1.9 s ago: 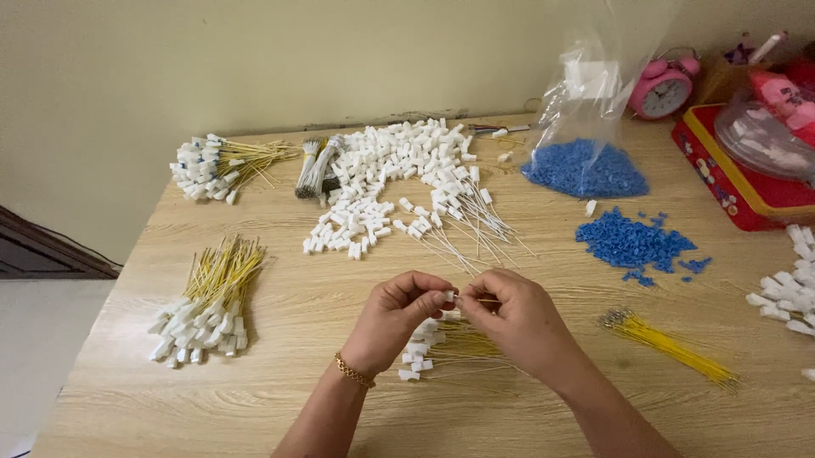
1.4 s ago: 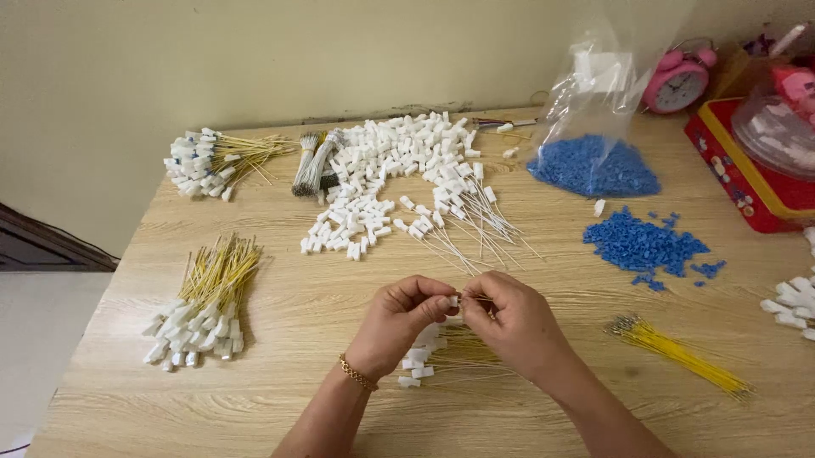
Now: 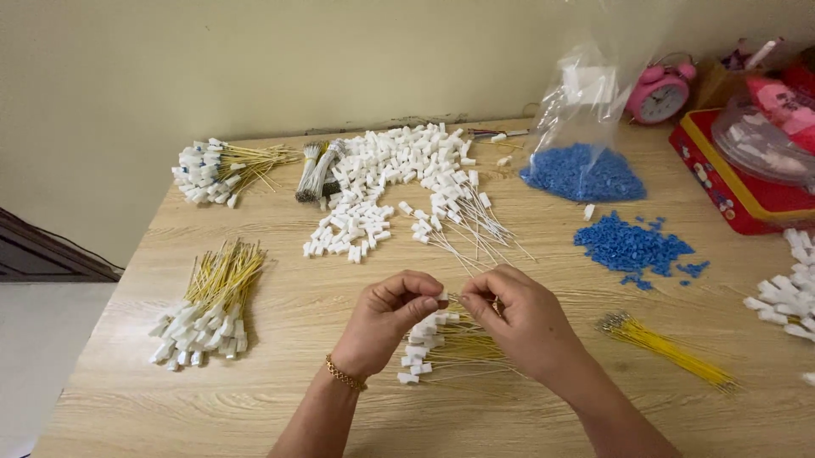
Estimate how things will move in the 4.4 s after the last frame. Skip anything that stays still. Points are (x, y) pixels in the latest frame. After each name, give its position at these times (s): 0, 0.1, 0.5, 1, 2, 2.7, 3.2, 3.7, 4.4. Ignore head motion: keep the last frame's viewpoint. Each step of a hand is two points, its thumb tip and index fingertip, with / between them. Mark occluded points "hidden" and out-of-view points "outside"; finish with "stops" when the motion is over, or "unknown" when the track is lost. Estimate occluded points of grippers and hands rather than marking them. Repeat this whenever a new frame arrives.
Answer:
left hand: (433, 302)/(435, 294) (433, 305)/(436, 294) (436, 305)/(441, 295) (438, 291)/(442, 285) (439, 286)/(444, 280) (438, 285)/(446, 278) (440, 287)/(447, 281) stops
right hand: (464, 300)/(468, 299) (464, 303)/(470, 301) (465, 304)/(472, 302) (473, 291)/(475, 288) (469, 287)/(475, 286) (475, 290)/(484, 286) (480, 298)/(487, 293) (480, 299)/(488, 295) (466, 296)/(475, 295)

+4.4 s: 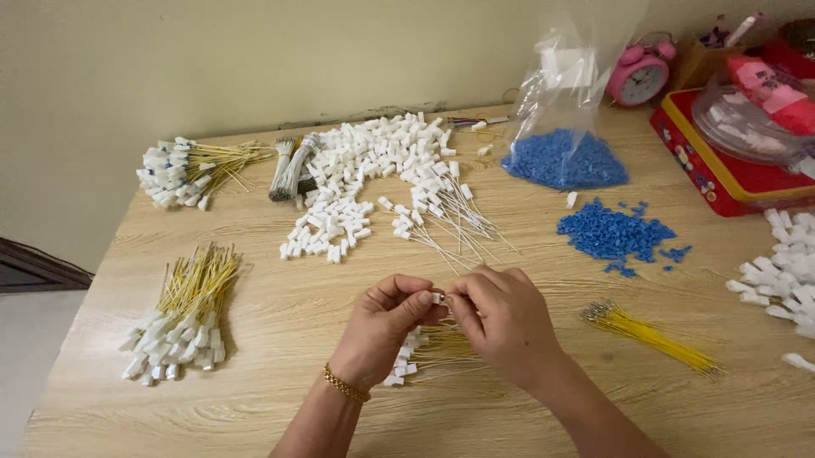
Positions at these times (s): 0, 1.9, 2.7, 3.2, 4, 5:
white connector with wire: (437, 299) (415, 287) (415, 287) (415, 287) (415, 287) hidden
bunch of yellow wires: hidden (619, 279) (730, 255) (651, 270) (543, 291) (469, 288)
right hand: (451, 300)/(460, 299) (631, 293)/(636, 284) (727, 281)/(717, 272) (518, 339)/(508, 319) (534, 302)/(528, 301) (451, 297)/(452, 289)

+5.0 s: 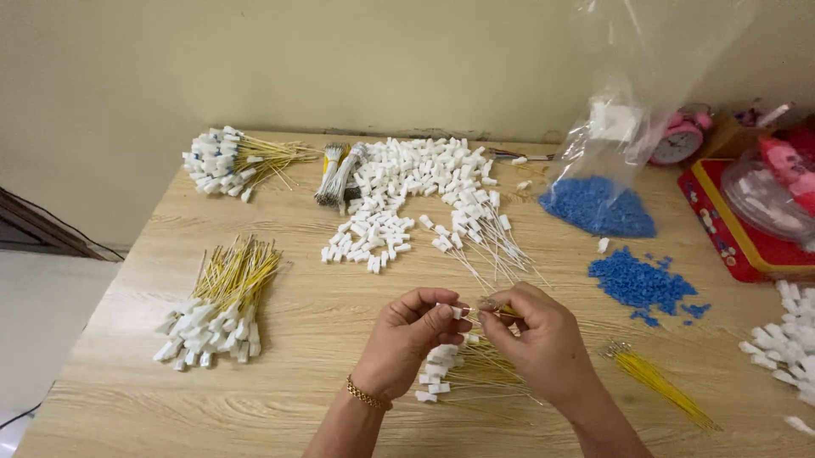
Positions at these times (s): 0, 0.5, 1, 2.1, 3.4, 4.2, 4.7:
bunch of yellow wires: (502, 312) (502, 323) (498, 308) (534, 290) (500, 315) (483, 330) (489, 320)
white connector with wire: (456, 312) (472, 319) (468, 305) (449, 304) hidden hidden hidden
left hand: (445, 308)/(454, 298) (459, 311)/(467, 305) (462, 301)/(467, 295) (431, 247)/(432, 230) (446, 315)/(454, 306) (453, 322)/(459, 315) (452, 321)/(459, 316)
right hand: (483, 318)/(484, 310) (491, 329)/(488, 314) (491, 317)/(491, 307) (512, 296)/(508, 294) (488, 322)/(489, 312) (477, 338)/(481, 326) (475, 332)/(481, 325)

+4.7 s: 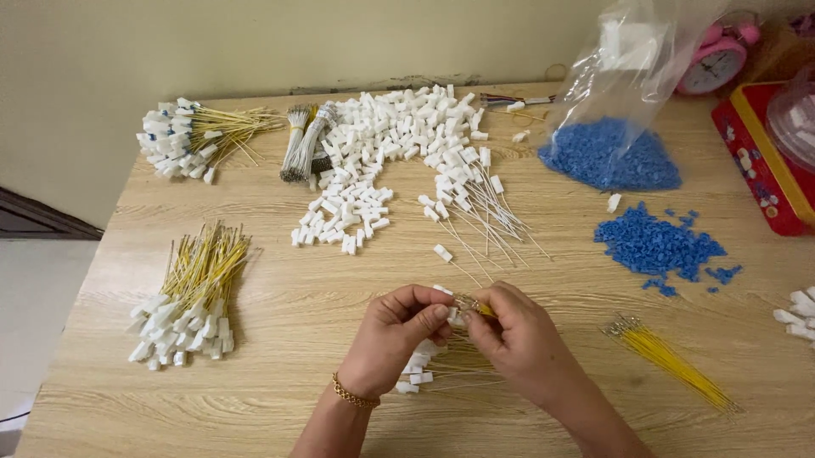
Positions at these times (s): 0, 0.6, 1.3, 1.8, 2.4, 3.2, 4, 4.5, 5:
bunch of yellow wires: (483, 308) (504, 289) (508, 280) (494, 299) (497, 294) (490, 292) (525, 243) (518, 251) (494, 273)
white connector with wire: (442, 252) (442, 252) (444, 269) (456, 292) (456, 293) (460, 298) (445, 290) hidden hidden
white connector with wire: hidden hidden hidden hidden hidden hidden hidden (436, 228) (449, 274)
left hand: (441, 310)/(449, 304) (449, 310)/(449, 303) (447, 277)/(449, 263) (455, 293)/(459, 286) (451, 293)/(458, 287) (448, 295)/(456, 289) (431, 223)/(433, 214) (438, 233)/(436, 227) (440, 274)/(449, 266)
right hand: (466, 322)/(473, 313) (492, 292)/(488, 296) (493, 290)/(487, 281) (476, 307)/(478, 301) (479, 303)/(478, 291) (477, 304)/(481, 300) (522, 258)/(518, 256) (493, 260)/(491, 258) (477, 287)/(478, 285)

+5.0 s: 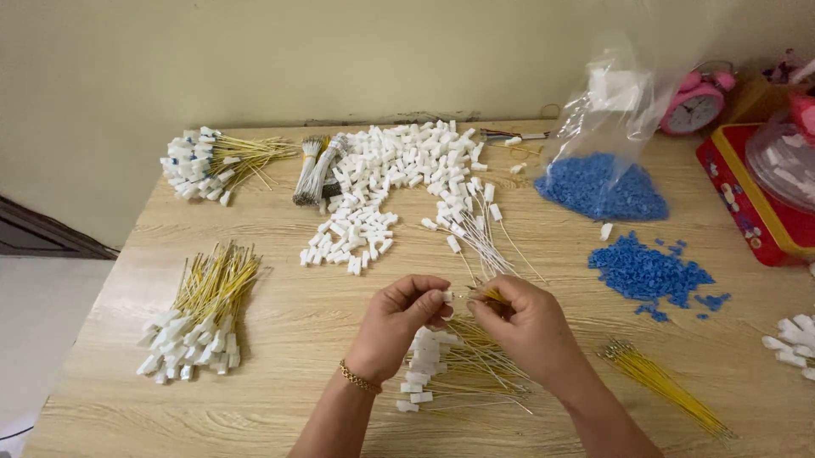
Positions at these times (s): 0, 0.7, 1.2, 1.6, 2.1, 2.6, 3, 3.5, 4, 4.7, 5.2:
bunch of yellow wires: (489, 295) (479, 303) (473, 311) (515, 273) (522, 285) (509, 293) (497, 311) (500, 310) (492, 309) (485, 305) (512, 278)
white connector with wire: (446, 296) (452, 307) (455, 314) (439, 311) hidden hidden hidden hidden hidden hidden hidden
white connector with wire: (453, 243) (453, 243) (453, 243) (453, 243) (445, 266) (436, 290) (449, 315) (450, 310) (454, 314) (447, 312) hidden
white connector with wire: (429, 224) (429, 224) (429, 224) (429, 224) (429, 224) (429, 224) (429, 224) (429, 224) (429, 224) (429, 224) (438, 243)
left hand: (437, 295)/(446, 288) (441, 304)/(452, 300) (448, 312)/(455, 311) (444, 281)/(445, 281) (445, 253)/(445, 248) (437, 290)/(444, 286) (433, 296)/(459, 306) (434, 290)/(461, 305) (442, 294)/(465, 307) (449, 279)/(447, 280) (432, 229)/(430, 224)
right hand: (473, 308)/(474, 307) (470, 315)/(472, 312) (469, 320)/(473, 318) (510, 286)/(501, 281) (502, 293)/(496, 287) (487, 305)/(482, 299) (483, 323)/(486, 311) (484, 322)/(485, 313) (478, 325)/(479, 315) (485, 315)/(485, 308) (501, 289)/(499, 284)

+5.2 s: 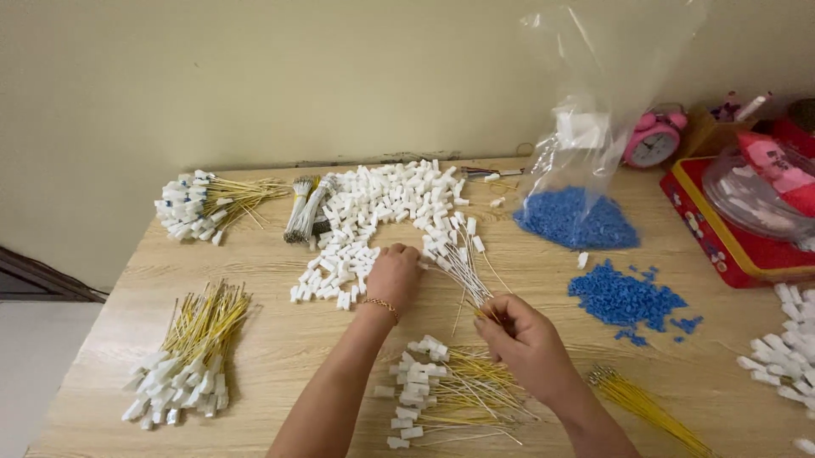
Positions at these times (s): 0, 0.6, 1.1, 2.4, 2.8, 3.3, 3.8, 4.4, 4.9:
bunch of yellow wires: (492, 314) (489, 321) (485, 330) (476, 341) (477, 339) (470, 326) (511, 317) (506, 311) (471, 330)
white connector with wire: (419, 280) (430, 303) (441, 326) (448, 345) (448, 344) hidden hidden hidden hidden
white connector with wire: hidden hidden hidden hidden hidden hidden hidden (420, 259) (433, 330)
left hand: (415, 266)/(413, 261) (433, 310)/(426, 288) (447, 330)/(451, 320) (434, 332)/(443, 329) (436, 331)/(444, 331) (443, 339)/(445, 338) (429, 252)/(430, 230) (429, 265)/(420, 255) (429, 334)/(433, 320)
right hand: (481, 325)/(480, 320) (478, 329)/(474, 329) (471, 336)/(469, 336) (464, 352)/(466, 339) (464, 353)/(466, 343) (467, 338)/(464, 339) (507, 324)/(503, 321) (493, 320)/(487, 317) (468, 337)/(469, 327)

